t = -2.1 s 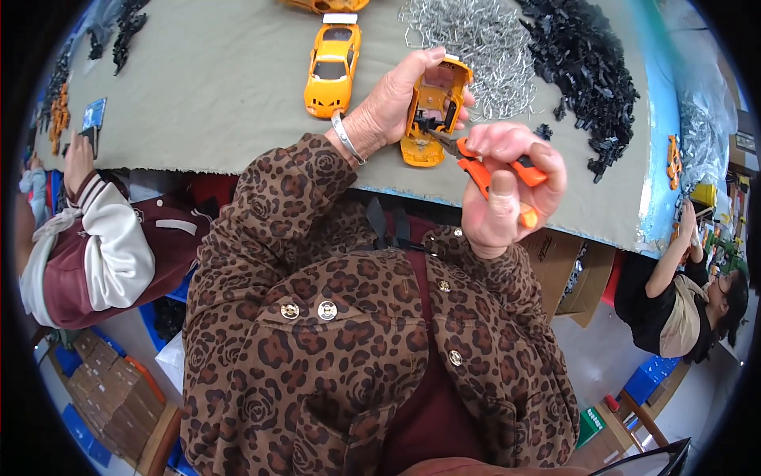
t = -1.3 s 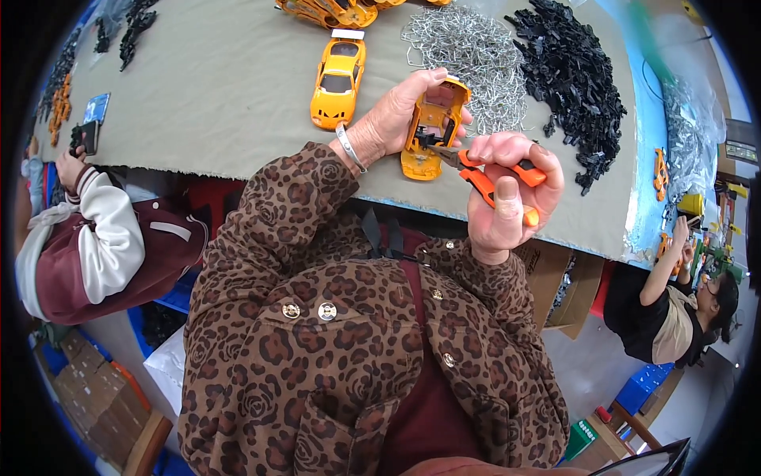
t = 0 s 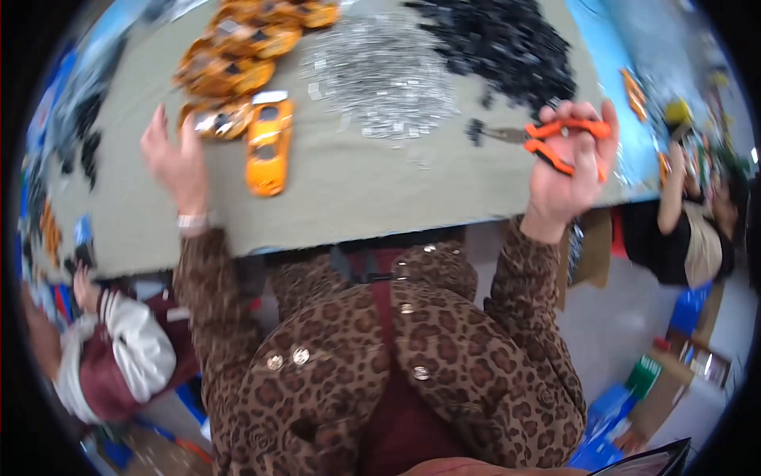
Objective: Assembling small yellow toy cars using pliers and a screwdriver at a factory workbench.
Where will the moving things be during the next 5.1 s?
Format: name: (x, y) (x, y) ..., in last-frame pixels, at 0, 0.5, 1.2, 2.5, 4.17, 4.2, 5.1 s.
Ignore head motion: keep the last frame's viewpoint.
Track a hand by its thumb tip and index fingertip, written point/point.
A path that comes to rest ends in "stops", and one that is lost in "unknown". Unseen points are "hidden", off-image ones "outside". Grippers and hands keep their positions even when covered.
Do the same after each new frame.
yellow toy car shell: (269, 145) (275, 164) (337, 153) (358, 151) (342, 152) (337, 150) (309, 192)
orange-handled pliers: (545, 138) (555, 112) (538, 129) (404, 131) (389, 183) (414, 181) (493, 157)
small black plastic part: (476, 131) (476, 131) (475, 133) (349, 156) (345, 157) (344, 152) (322, 192)
left hand: (200, 115)/(175, 108) (271, 155)/(279, 127) (299, 98)/(362, 112) (333, 89)/(384, 99) (314, 93)/(364, 92) (302, 101)/(348, 94) (291, 182)/(296, 166)
right hand: (586, 141)/(607, 108) (587, 101)/(598, 76) (584, 110)/(589, 100) (436, 110)/(434, 39) (416, 206)/(446, 115) (427, 219)/(453, 122) (372, 64)/(367, 52)

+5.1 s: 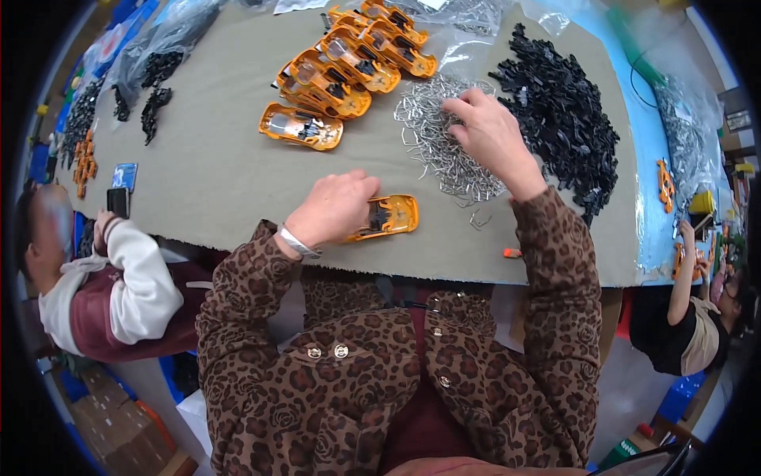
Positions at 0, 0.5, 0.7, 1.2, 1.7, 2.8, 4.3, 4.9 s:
yellow toy car shell: (376, 219) (430, 188) (435, 188) (433, 209) (434, 224) (440, 227) (419, 231) (413, 224)
orange-handled pliers: (512, 252) (512, 252) (512, 252) (512, 252) (512, 252) (512, 252) (504, 207) (475, 229)
small black plastic part: (377, 217) (424, 177) (431, 177) (429, 196) (432, 212) (444, 217) (419, 220) (422, 213)
bent metal wire: hidden (480, 116) (483, 120) (457, 174) (456, 198) (449, 197) (447, 221) (441, 210)
left hand: (361, 205)/(368, 192) (422, 185)/(439, 163) (425, 168)/(438, 161) (424, 174)/(447, 177) (425, 186)/(450, 199) (440, 208)/(447, 189) (437, 208)/(447, 206) (437, 200)/(447, 197)
right hand: (456, 122)/(454, 111) (490, 119)/(482, 114) (494, 127)/(484, 121) (472, 187)/(462, 163) (468, 204)/(461, 196) (459, 205)/(462, 198) (576, 189)/(540, 152) (513, 255)/(498, 193)

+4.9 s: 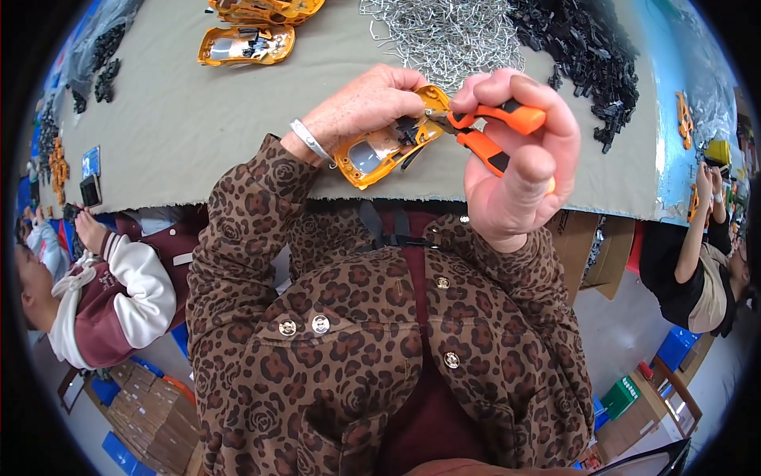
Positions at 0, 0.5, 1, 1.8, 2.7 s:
yellow toy car shell: (246, 45) (246, 45) (246, 45) (248, 52) (372, 117)
yellow toy car shell: (391, 138) (395, 138) (268, 157) (128, 141) (128, 141)
orange-handled pliers: (482, 131) (488, 118) (544, 154) (531, 134) (543, 153)
left hand: (423, 110)/(437, 106) (425, 105)/(429, 107) (268, 92)/(311, 89) (257, 66)/(235, 33) (367, 87)/(377, 94)
right hand: (551, 167)/(513, 74) (596, 149)/(536, 54) (490, 161)/(520, 113) (501, 152)/(521, 112) (489, 60)/(487, 49)

